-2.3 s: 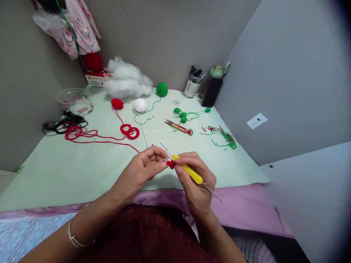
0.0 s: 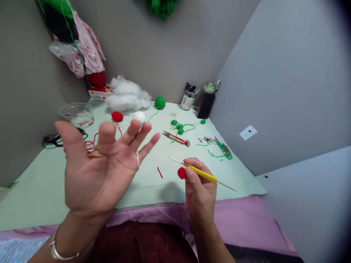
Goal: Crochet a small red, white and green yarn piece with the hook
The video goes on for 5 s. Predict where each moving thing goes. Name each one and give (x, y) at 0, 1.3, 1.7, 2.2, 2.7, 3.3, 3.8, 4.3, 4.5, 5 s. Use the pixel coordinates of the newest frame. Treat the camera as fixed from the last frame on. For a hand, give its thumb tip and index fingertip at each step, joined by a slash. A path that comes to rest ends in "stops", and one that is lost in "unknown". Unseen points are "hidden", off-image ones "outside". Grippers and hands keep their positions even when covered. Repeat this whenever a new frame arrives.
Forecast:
yellow-handled crochet hook: (203, 174) (189, 181) (193, 171) (196, 173) (198, 169) (194, 199) (180, 204) (194, 181) (191, 191) (197, 170)
small red and white crochet piece: (182, 173) (171, 173) (168, 171) (168, 173) (168, 175) (166, 174) (165, 173) (167, 174) stops
white yarn strand: (138, 159) (158, 168) (156, 166) (154, 166) (154, 167) (152, 166) (152, 169) (153, 166) (158, 166) (156, 167)
left hand: (64, 117)/(131, 149) (173, 170)/(166, 154) (171, 168)/(167, 155) (169, 168)/(166, 153) (170, 169)/(166, 155) (171, 176)/(164, 152) (170, 175)/(163, 152) (171, 175)/(166, 153) (169, 168)/(171, 160) (169, 171)/(171, 159)
right hand: (186, 165)/(184, 162) (175, 171)/(173, 165) (180, 167)/(175, 164) (179, 169)/(175, 167) (186, 168)/(180, 170) (175, 182)/(168, 178) (171, 186)/(165, 176) (176, 176)/(168, 172) (175, 177)/(169, 170) (185, 169)/(179, 169)

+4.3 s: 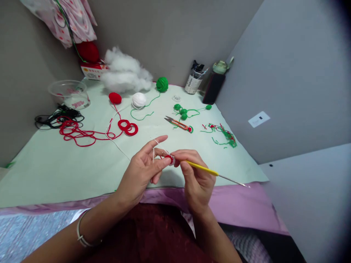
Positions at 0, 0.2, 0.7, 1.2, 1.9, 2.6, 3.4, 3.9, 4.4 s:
yellow-handled crochet hook: (201, 167) (196, 177) (204, 156) (207, 173) (186, 181) (206, 157) (206, 154) (209, 176) (193, 180)
white yarn strand: (154, 150) (161, 151) (158, 152) (156, 153) (158, 151) (157, 150) (160, 152) (161, 152) (162, 152)
left hand: (175, 160)/(169, 137) (173, 153)/(175, 145) (172, 156)/(174, 143) (173, 159)/(172, 142) (173, 156)/(172, 142) (170, 156)/(171, 142) (173, 159)/(175, 145) (173, 157)/(175, 146) (173, 155)/(175, 145)
right hand: (179, 162)/(171, 157) (179, 163)/(173, 155) (190, 154)/(184, 154) (186, 166)/(176, 163) (173, 164)/(166, 158) (191, 155)/(183, 155) (196, 152)/(186, 157) (186, 166)/(178, 160) (178, 165)/(171, 159)

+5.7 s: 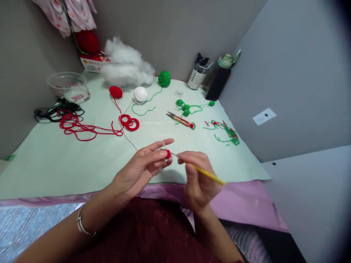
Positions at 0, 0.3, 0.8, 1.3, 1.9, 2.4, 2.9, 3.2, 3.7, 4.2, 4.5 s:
yellow-handled crochet hook: (207, 174) (204, 164) (203, 161) (193, 185) (188, 180) (206, 157) (185, 184) (204, 160) (211, 157) (207, 154) (195, 178)
small red and white crochet piece: (168, 154) (174, 157) (173, 156) (169, 156) (169, 157) (172, 156) (168, 156) (170, 157) (167, 154) (169, 159) (171, 161)
left hand: (171, 152)/(174, 141) (176, 155)/(175, 140) (176, 155)/(176, 140) (174, 155)/(170, 135) (175, 153)/(174, 140) (173, 153)/(176, 142) (173, 154)/(172, 139) (171, 153)/(173, 140) stops
right hand: (184, 161)/(176, 155) (181, 158)/(174, 154) (184, 154)/(178, 153) (175, 168)/(168, 161) (174, 162)/(168, 157) (187, 152)/(180, 151) (173, 166)/(167, 160) (189, 155)/(180, 155) (192, 153)/(183, 152) (194, 153)/(183, 153) (177, 162)/(170, 156)

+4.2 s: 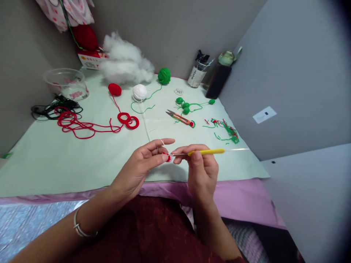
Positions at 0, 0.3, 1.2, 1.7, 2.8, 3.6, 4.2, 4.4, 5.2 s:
yellow-handled crochet hook: (208, 152) (195, 176) (185, 183) (183, 181) (189, 181) (203, 154) (208, 157) (197, 178) (183, 177)
right hand: (194, 151)/(183, 151) (177, 160)/(170, 154) (175, 164)/(168, 156) (174, 161)/(166, 157) (177, 163)/(169, 157) (187, 150)/(178, 150) (190, 154)/(181, 152) (177, 165)/(168, 159) (173, 159)/(167, 153)

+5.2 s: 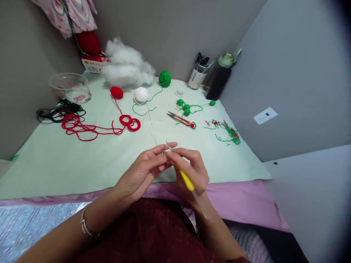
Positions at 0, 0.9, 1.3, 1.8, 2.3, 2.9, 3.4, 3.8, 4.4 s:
yellow-handled crochet hook: (185, 178) (203, 172) (199, 186) (212, 163) (203, 159) (205, 169) (206, 183) (210, 163) (202, 179)
white yarn strand: (163, 148) (153, 146) (154, 142) (157, 144) (158, 148) (158, 146) (157, 145) (154, 145) (148, 144)
left hand: (173, 152)/(175, 142) (170, 155)/(169, 141) (170, 154)/(168, 140) (169, 153)/(171, 138) (173, 156)/(173, 142) (175, 156)/(170, 133) (173, 153)/(171, 136) (171, 155)/(168, 135) (167, 154)/(162, 134)
right hand: (175, 161)/(168, 155) (182, 165)/(172, 162) (178, 169)/(169, 164) (190, 157)/(181, 156) (186, 155)/(178, 154) (187, 160)/(178, 157) (189, 165)/(179, 162) (191, 158)/(181, 160) (179, 166)/(169, 163)

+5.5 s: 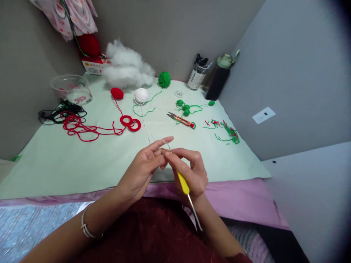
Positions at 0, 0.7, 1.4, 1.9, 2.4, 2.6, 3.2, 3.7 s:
yellow-handled crochet hook: (182, 181) (208, 151) (205, 148) (202, 181) (199, 175) (182, 188) (201, 172) (203, 161)
small red and white crochet piece: (165, 156) (165, 158) (172, 159) (169, 155) (169, 155) (165, 153) (169, 157) (171, 157)
left hand: (174, 152)/(173, 137) (170, 153)/(173, 141) (174, 154)/(175, 142) (172, 152)/(170, 143) (169, 151)/(168, 141) (168, 149)/(166, 141) (172, 150)/(173, 138) (176, 156)/(173, 136)
right hand: (173, 161)/(167, 156) (197, 148)/(188, 151) (196, 146)/(186, 151) (181, 168)/(174, 162) (180, 164)/(171, 160) (170, 168)/(163, 160) (181, 161)/(173, 156) (184, 155)/(177, 156)

